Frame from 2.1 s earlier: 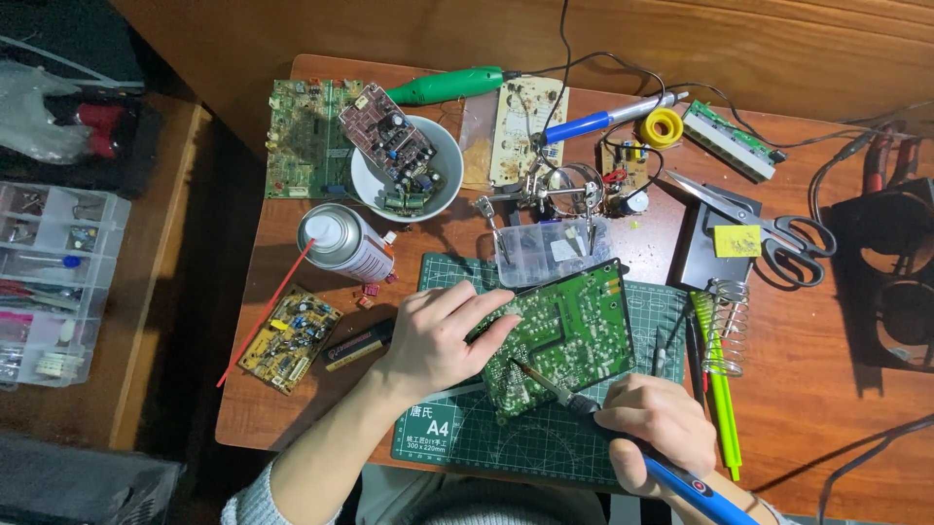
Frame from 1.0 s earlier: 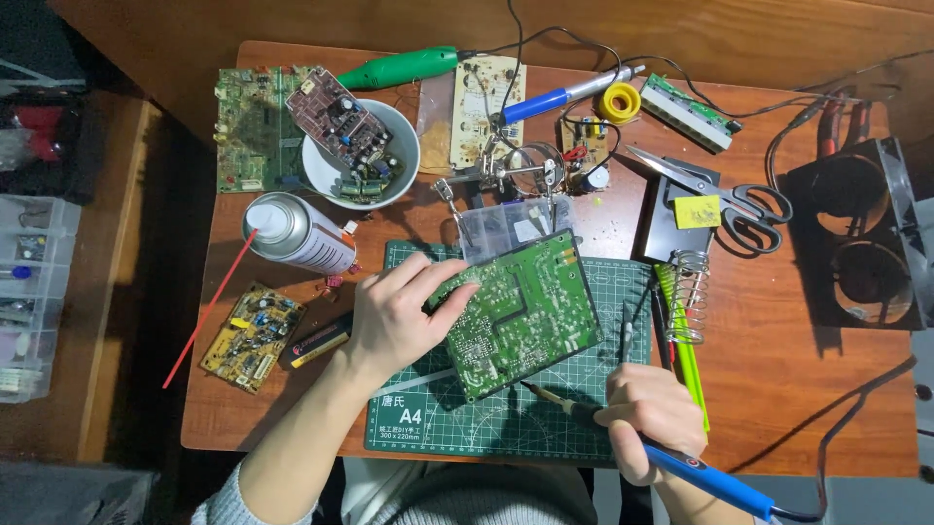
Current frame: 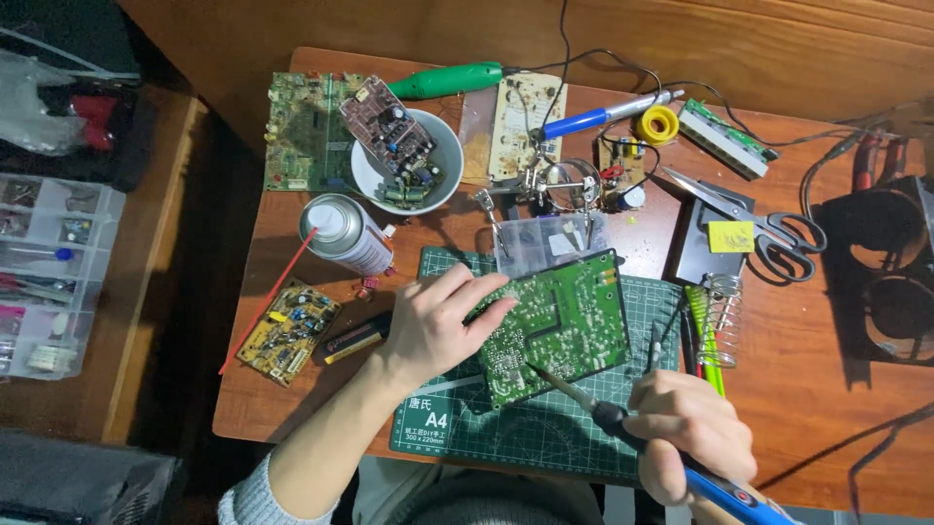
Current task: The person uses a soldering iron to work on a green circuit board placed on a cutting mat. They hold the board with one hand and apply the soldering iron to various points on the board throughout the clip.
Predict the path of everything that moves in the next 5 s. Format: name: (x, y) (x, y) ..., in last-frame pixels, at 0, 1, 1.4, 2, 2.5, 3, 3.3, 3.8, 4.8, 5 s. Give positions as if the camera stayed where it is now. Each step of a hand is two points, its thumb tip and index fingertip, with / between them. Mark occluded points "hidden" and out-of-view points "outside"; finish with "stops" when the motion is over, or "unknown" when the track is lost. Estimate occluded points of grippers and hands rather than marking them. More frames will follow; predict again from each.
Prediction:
blue soldering iron with black collar and red dial: (660, 449) (632, 426) stops
right hand: (654, 439)/(625, 428) (615, 412)/(594, 403) (620, 423)/(599, 410) (621, 419)/(599, 405) (619, 424)/(599, 411) stops

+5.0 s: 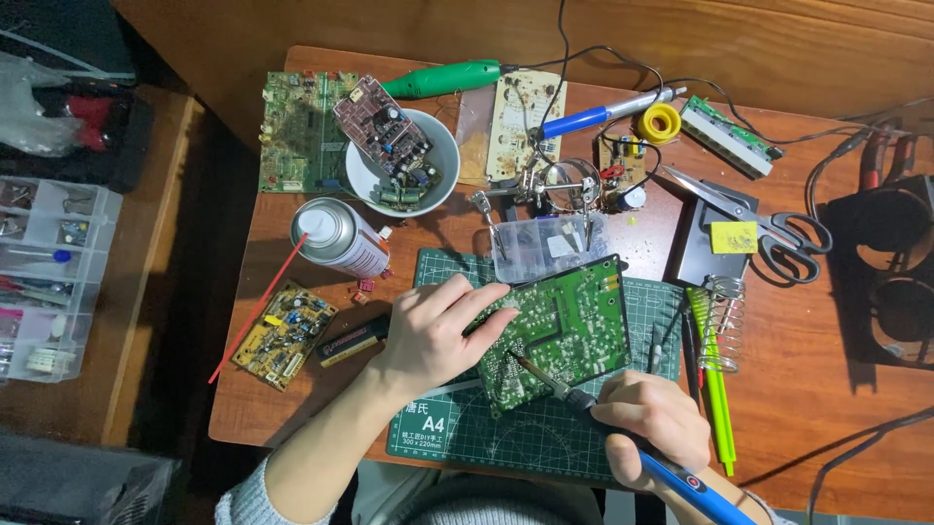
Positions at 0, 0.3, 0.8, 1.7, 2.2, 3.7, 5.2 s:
right hand: (611, 434)/(594, 416) (625, 431)/(601, 414) (631, 423)/(606, 408) (621, 426)/(600, 412) (627, 433)/(602, 414) (615, 437)/(597, 420) (611, 442)/(593, 425)

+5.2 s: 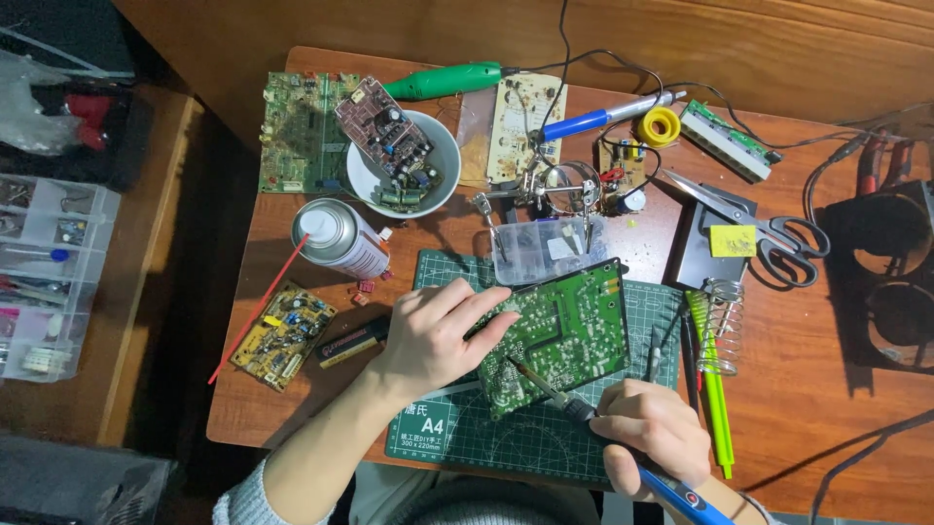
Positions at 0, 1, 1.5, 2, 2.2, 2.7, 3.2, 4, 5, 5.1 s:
blue soldering iron with black collar and red dial: (628, 455) (629, 458) (648, 446) (649, 446) (645, 447) (639, 447) (640, 447) (631, 459) (617, 461) (614, 460)
right hand: (611, 445)/(593, 427) (614, 453)/(594, 425) (632, 429)/(611, 415) (633, 434)/(612, 419) (627, 436)/(605, 419) (620, 440)/(600, 420) (625, 439)/(603, 419) (611, 458)/(594, 429) (605, 460)/(590, 436) (601, 454)/(587, 437)

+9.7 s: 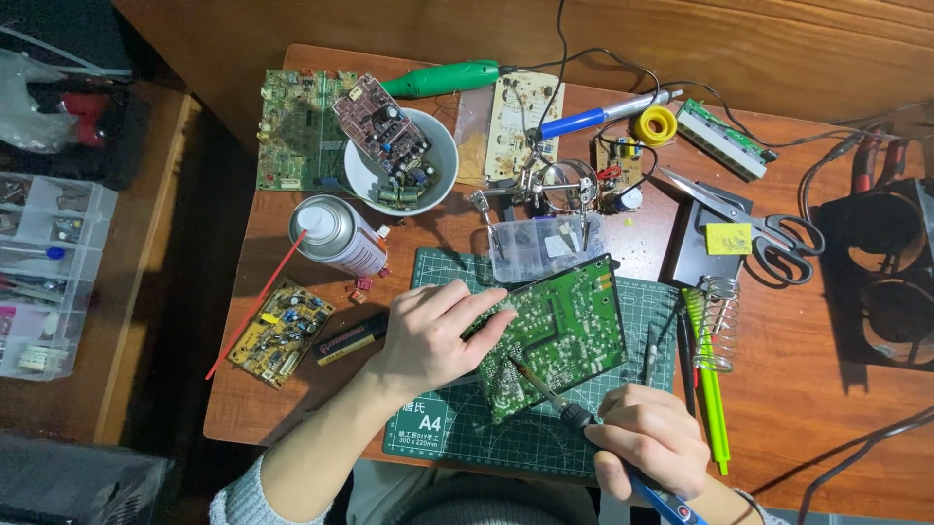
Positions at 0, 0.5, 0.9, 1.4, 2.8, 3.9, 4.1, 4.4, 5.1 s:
blue soldering iron with black collar and red dial: (616, 458) (615, 458) (615, 458) (615, 457) (643, 463) (733, 503) (731, 506) (725, 493) (723, 499)
right hand: (602, 453)/(588, 433) (599, 453)/(587, 432) (598, 458)/(584, 433) (598, 457)/(587, 432) (620, 447)/(604, 431) (721, 460)/(691, 466) (716, 463)/(687, 470) (716, 454)/(686, 455) (713, 461)/(685, 466)

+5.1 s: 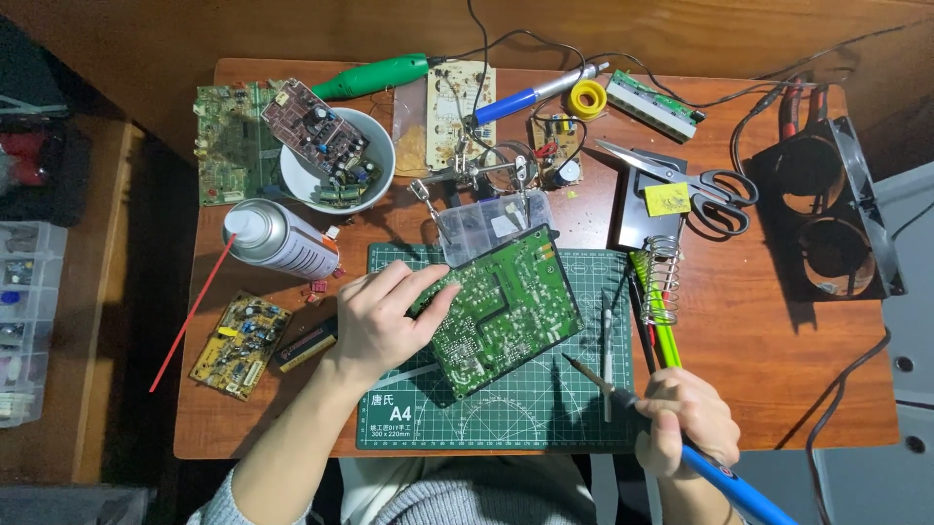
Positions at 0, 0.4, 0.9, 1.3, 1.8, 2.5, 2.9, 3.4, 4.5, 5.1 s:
blue soldering iron with black collar and red dial: (676, 443) (600, 444) (557, 413) (553, 414) (545, 411) (546, 412) (545, 413) (546, 412) (552, 417) (553, 415)
right hand: (663, 408)/(642, 418) (594, 431)/(575, 423) (547, 404)/(536, 397) (545, 407)/(535, 400) (536, 407)/(525, 397) (537, 408)/(529, 400) (534, 410)/(526, 400) (533, 407)/(526, 398) (541, 410)/(530, 400) (541, 414)/(532, 400)

